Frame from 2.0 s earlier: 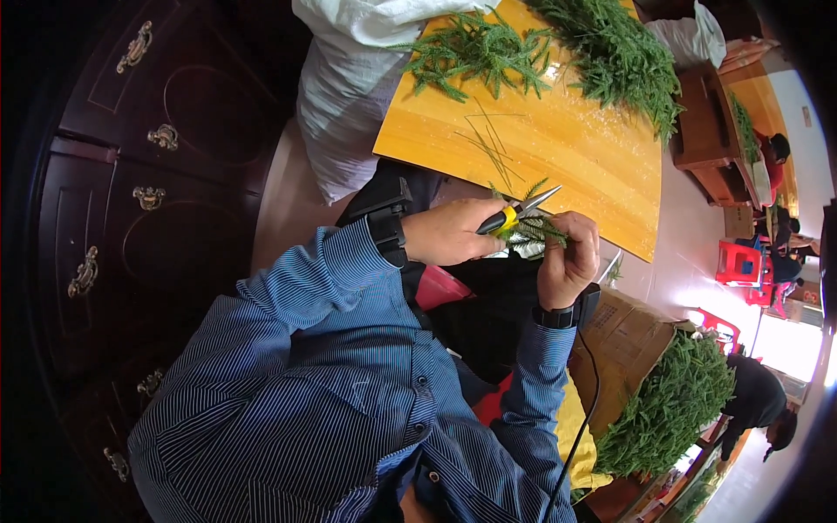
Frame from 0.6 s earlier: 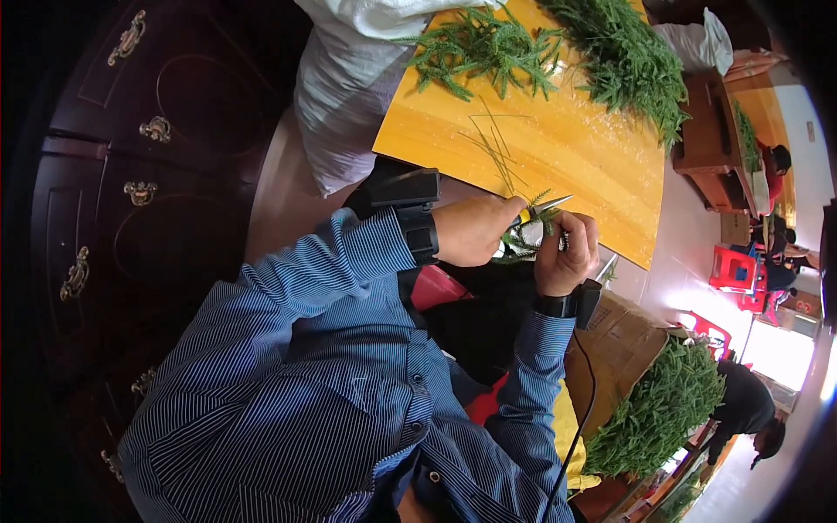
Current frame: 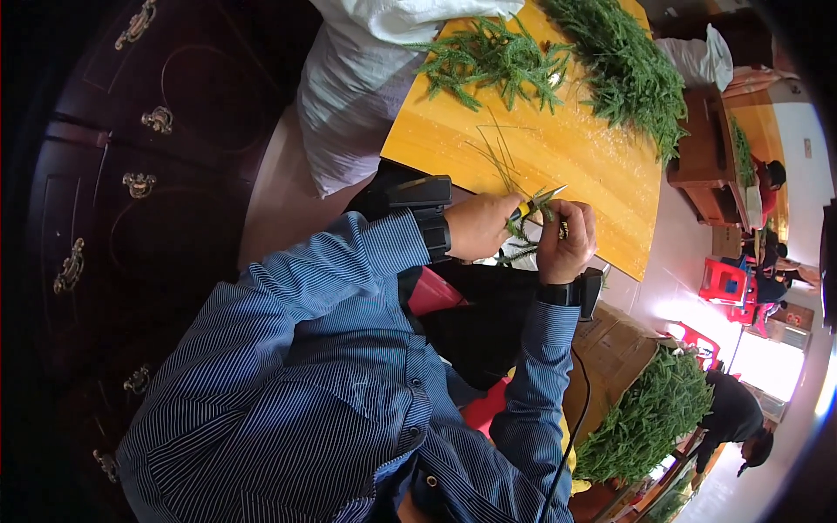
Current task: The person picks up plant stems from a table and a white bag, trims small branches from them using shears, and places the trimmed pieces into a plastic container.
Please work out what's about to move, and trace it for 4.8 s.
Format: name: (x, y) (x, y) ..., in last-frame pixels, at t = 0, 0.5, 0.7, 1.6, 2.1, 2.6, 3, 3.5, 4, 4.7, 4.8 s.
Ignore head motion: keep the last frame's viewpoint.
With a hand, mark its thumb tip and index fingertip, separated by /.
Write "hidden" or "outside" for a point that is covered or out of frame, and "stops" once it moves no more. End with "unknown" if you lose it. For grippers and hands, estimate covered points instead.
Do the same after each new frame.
yellow-handled shears: (530, 207) (522, 189) (525, 190) (578, 189) (597, 92) (564, 50) (540, 25) (513, 1) (513, 1) hidden hidden
small green sprig bundle: (534, 228) (541, 209) (567, 215) (609, 283) (620, 294) (618, 293) (612, 290) (609, 282) (609, 275) stops
bunch of trimmed green sprigs: (494, 63) (494, 63) (494, 63) (494, 63) (494, 63) (494, 63) (494, 63) (494, 63) (513, 63) (505, 29) (513, 13)
left hand: (505, 231)/(516, 201) (517, 220)/(523, 208) (522, 213)/(532, 203) (568, 223)/(571, 192) (618, 94)/(608, 89) outside (515, 4)/outside (491, 149)/(512, 119) (477, 81)/(522, 44) (507, 28)/(508, 9) (512, 15)/outside
right hand: (554, 209)/(557, 207) (565, 193)/(567, 192) (593, 211)/(591, 208) (630, 297)/(625, 295) (636, 316)/(639, 305) (632, 321)/(642, 303) (633, 322)/(634, 301) (633, 310)/(640, 287) (628, 296)/(637, 280) stops

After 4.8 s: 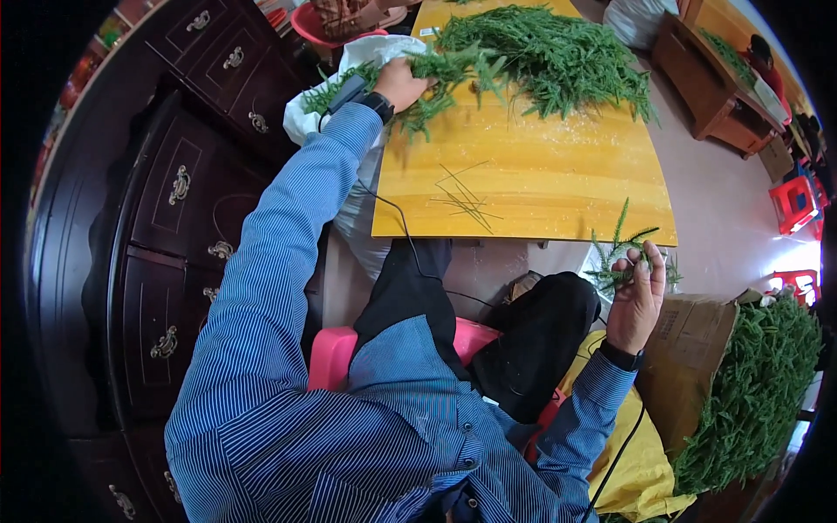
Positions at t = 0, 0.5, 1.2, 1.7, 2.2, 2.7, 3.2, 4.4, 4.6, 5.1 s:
small green sprig bundle: (619, 256) (636, 261) (658, 284) (643, 279) (586, 266) (587, 268) (532, 207) (441, 156) (445, 179) (435, 171)
bunch of trimmed green sprigs: (445, 78) (580, 139) (539, 110) (362, 88) hidden hidden hidden hidden hidden hidden
clear plastic container: (605, 267) (605, 267) (605, 267) (605, 267) (605, 267) (605, 267) (605, 267) (605, 267) (633, 273) (626, 280)
left hand: (437, 82)/(431, 70) (557, 129)/(559, 118) (539, 110)/(539, 98) (357, 71)/(345, 58) (571, 280)/(585, 206) (578, 251)/(584, 227) (518, 201)/(523, 199) (458, 172)/(445, 159) (452, 189)/(440, 173) (446, 187)/(429, 171)
right hand: (646, 268)/(650, 247) (659, 268)/(659, 246) (665, 297)/(671, 283) (652, 283)/(661, 264) (607, 264)/(623, 241) (617, 271)/(622, 238) (632, 265)/(627, 238) (596, 314)/(614, 325) (591, 306)/(609, 307) (600, 306)/(586, 314)

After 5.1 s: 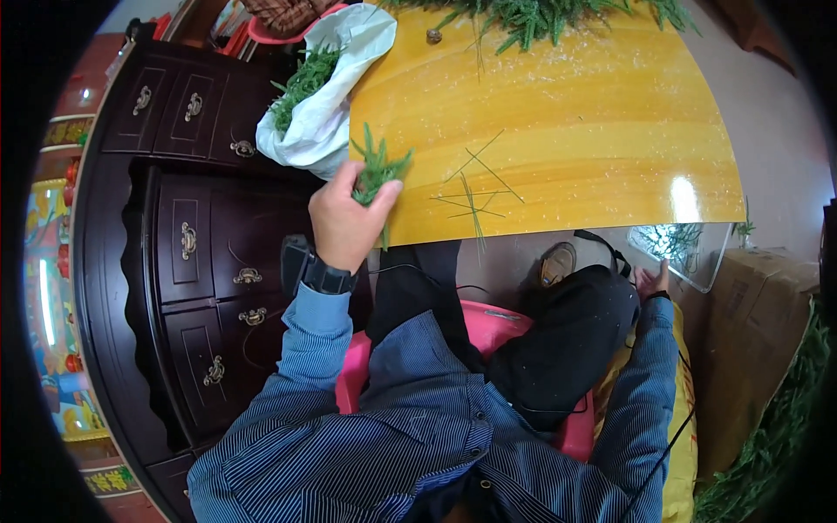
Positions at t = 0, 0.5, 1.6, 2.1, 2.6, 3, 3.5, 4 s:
small green sprig bundle: (378, 171) (397, 197) (635, 96) (694, 170) (732, 249) (617, 92) (231, 64) hidden
clear plastic container: (677, 246) (657, 257) (644, 283) (654, 290) (652, 316) (714, 279) (681, 254) (682, 257)
thin bare stems: (475, 191) (475, 191) (682, 196) hidden hidden hidden hidden hidden
left hand: (397, 186)/(371, 174) (427, 201)/(400, 195) (653, 130)/(628, 95) (687, 192)/(692, 166) (713, 275)/(723, 255) (570, 79)/(561, 69) (234, 67)/(232, 65) (343, 43)/(335, 31)
right hand: (659, 259)/(644, 267) (657, 273)/(653, 273) (643, 294)/(646, 293) (645, 298)/(648, 298) (660, 309)/(660, 308) (682, 283)/(678, 281) (675, 266)/(671, 262) (670, 267)/(663, 263)

